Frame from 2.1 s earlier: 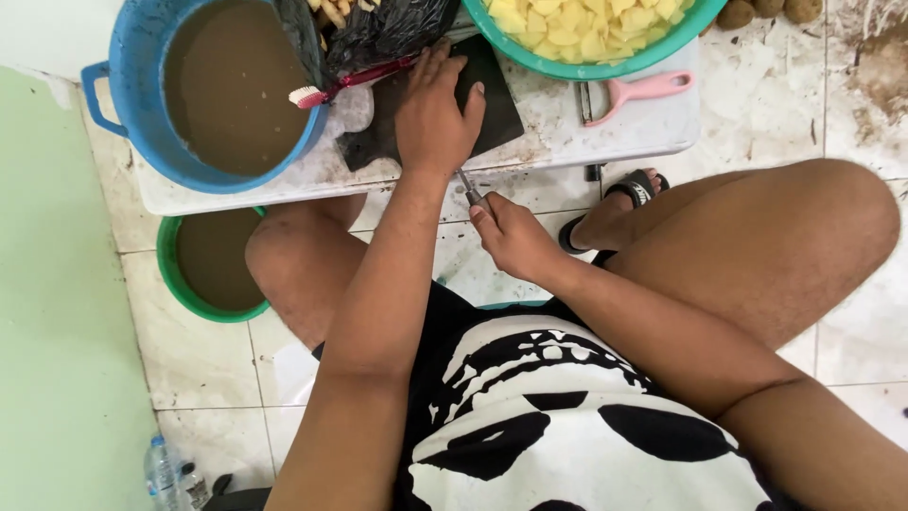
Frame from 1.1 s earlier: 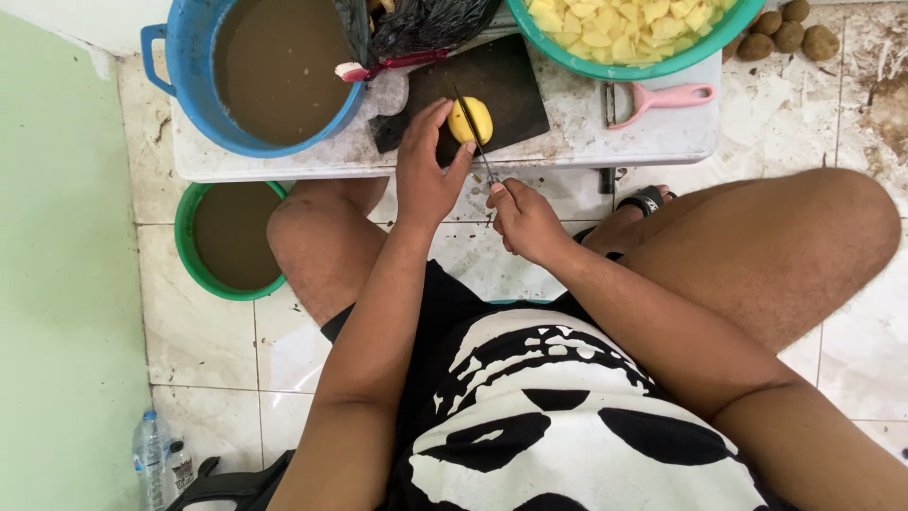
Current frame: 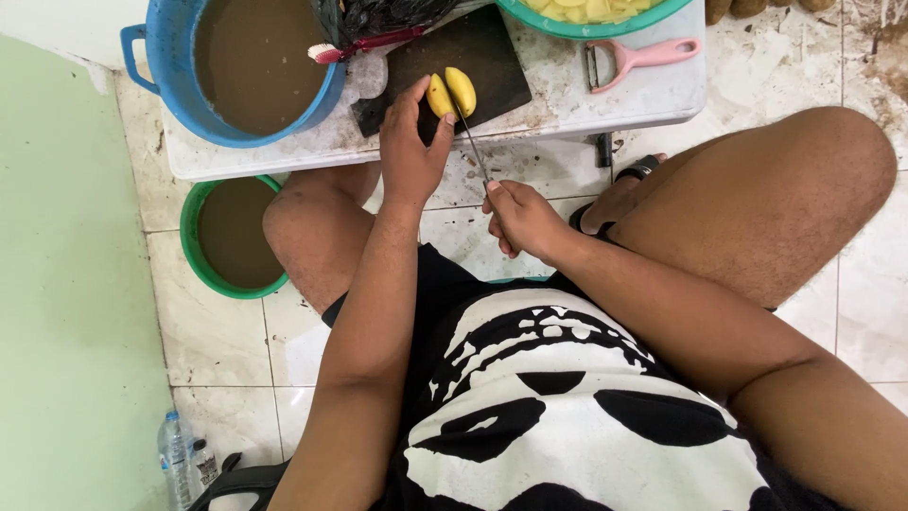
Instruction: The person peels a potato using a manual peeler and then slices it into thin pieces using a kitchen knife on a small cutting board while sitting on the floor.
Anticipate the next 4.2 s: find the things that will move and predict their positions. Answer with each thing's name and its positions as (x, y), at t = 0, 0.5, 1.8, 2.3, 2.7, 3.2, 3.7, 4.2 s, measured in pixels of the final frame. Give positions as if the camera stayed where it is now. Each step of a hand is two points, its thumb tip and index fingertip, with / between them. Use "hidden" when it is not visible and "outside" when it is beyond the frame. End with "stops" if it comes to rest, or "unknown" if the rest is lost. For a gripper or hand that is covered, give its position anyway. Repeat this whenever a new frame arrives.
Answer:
kitchen knife: (475, 150) (492, 150) (498, 111) (488, 116) (484, 125) (471, 137) (454, 144) (452, 150)
left hand: (449, 120)/(427, 82) (449, 118)/(427, 80) (465, 114)/(437, 51) (453, 117)/(434, 58) (439, 120)/(415, 73) (446, 135)/(410, 66) (434, 109)/(417, 79) (433, 119)/(415, 87)
right hand: (494, 184)/(487, 214) (510, 179)/(498, 210) (509, 142)/(494, 169) (501, 145)/(487, 172) (498, 155)/(485, 179) (490, 178)/(478, 192) (470, 179)/(470, 205) (465, 184)/(465, 210)

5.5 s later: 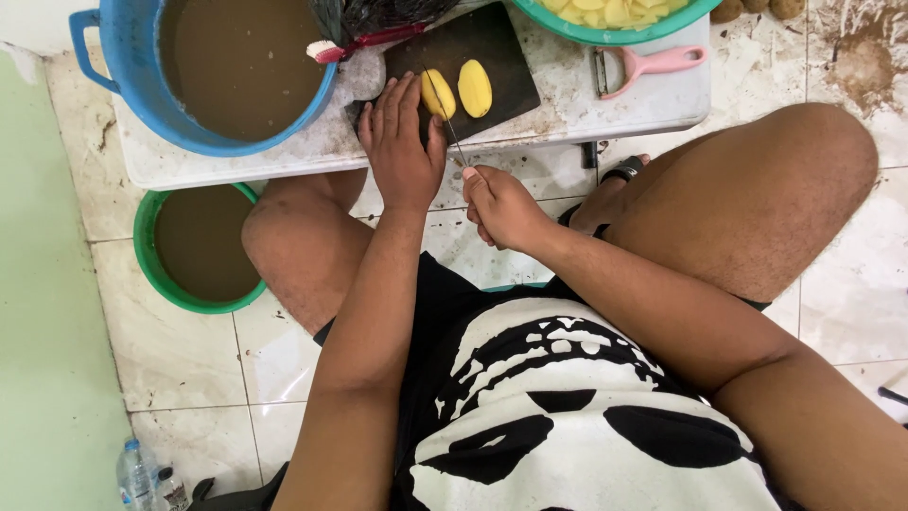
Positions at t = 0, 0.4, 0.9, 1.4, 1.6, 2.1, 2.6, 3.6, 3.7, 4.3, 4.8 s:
kitchen knife: (454, 138) (454, 131) (457, 121) (460, 118) (467, 126) (480, 157) (640, 70) (638, 60) (634, 59) (588, 74) (520, 113)
peeled potato piece: (475, 88) (475, 88) (475, 88) (475, 88) (475, 88) (475, 88) (475, 88) (475, 88) (475, 88) (464, 82) (445, 101)
peeled potato half: (437, 94) (440, 94) (444, 88) (449, 88) (447, 90) (447, 94) (444, 87) (479, 37) (482, 35) (481, 45) (481, 45)
left hand: (437, 118)/(415, 81) (439, 120)/(420, 83) (443, 119)/(426, 79) (447, 115)/(433, 77) (445, 121)/(431, 83) (447, 123)/(432, 83) (460, 122)/(425, 51) (486, 56)/(466, 20) (484, 52)/(470, 22) (484, 96)/(462, 49) (458, 128)/(428, 88)
right hand: (470, 173)/(472, 204) (470, 165)/(471, 196) (471, 147)/(473, 182) (477, 146)/(466, 183) (485, 149)/(471, 187) (499, 181)/(483, 209) (654, 118)/(627, 165) (657, 112)/(630, 164) (647, 116)/(627, 163) (615, 123)/(592, 163) (546, 153)/(544, 180)

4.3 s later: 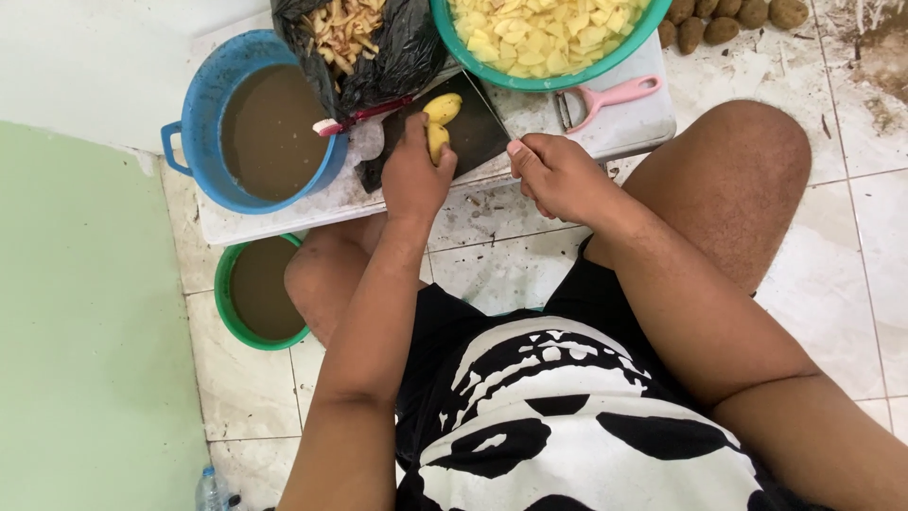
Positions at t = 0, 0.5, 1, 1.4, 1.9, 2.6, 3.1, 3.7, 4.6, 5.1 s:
kitchen knife: (494, 116) (466, 154) (451, 177) (446, 175) (447, 176) (447, 177) (448, 177) (453, 177) (458, 186) (458, 169)
peeled potato piece: (437, 141) (429, 157) (434, 154) (436, 154) (428, 157) (436, 155) (437, 157) (440, 160) (432, 168) (423, 158)
left hand: (442, 147)/(421, 118) (435, 174)/(410, 150) (437, 170)/(416, 141) (439, 171)/(418, 143) (404, 152)/(400, 133) (438, 149)/(401, 130) (439, 150)/(409, 133) (419, 152)/(407, 139) (441, 175)/(420, 157) (421, 172)/(417, 150)
right hand: (524, 146)/(519, 180) (491, 179)/(499, 201) (473, 197)/(473, 225) (468, 195)/(469, 225) (467, 197)/(470, 223) (461, 197)/(470, 223) (462, 195)/(471, 223) (475, 198)/(473, 226) (484, 218)/(477, 239) (480, 199)/(474, 221)

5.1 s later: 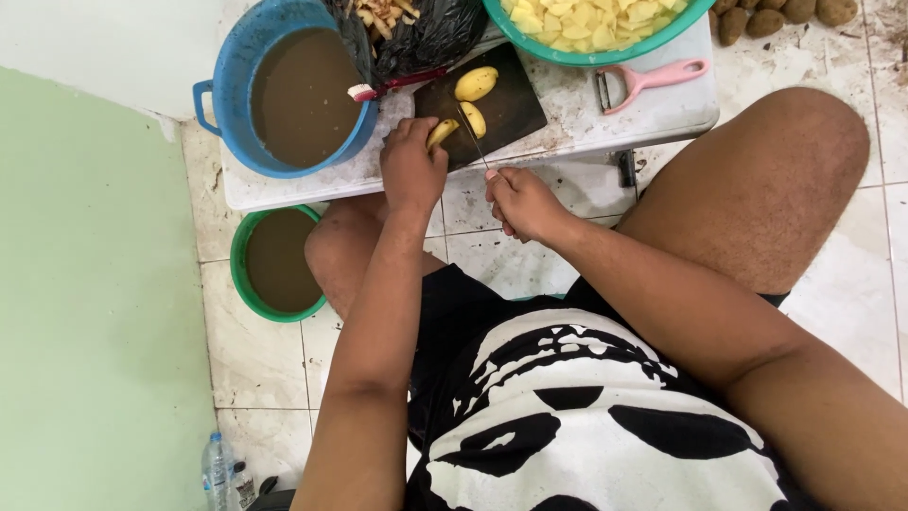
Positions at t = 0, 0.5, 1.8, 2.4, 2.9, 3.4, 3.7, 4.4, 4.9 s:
kitchen knife: (478, 146) (484, 115) (470, 159) (470, 164) (470, 160) (477, 146) (482, 146) (473, 163) (474, 158)
peeled potato piece: (441, 133) (471, 108) (441, 131) stops
peeled potato wedge: (474, 119) (486, 114) (505, 97) stops
left hand: (438, 148)/(436, 124) (486, 126)/(468, 69) (441, 136)/(445, 120) (444, 136)/(443, 127) (445, 135)/(442, 123) (426, 144)/(440, 105) (450, 143)/(446, 133) stops
right hand: (498, 179)/(490, 202) (498, 151)/(494, 180) (494, 187)/(492, 219) (489, 187)/(490, 225) (496, 191)/(490, 223) (495, 175)/(492, 211) (499, 176)/(496, 211) (493, 189)/(495, 227) (494, 186)/(493, 220)

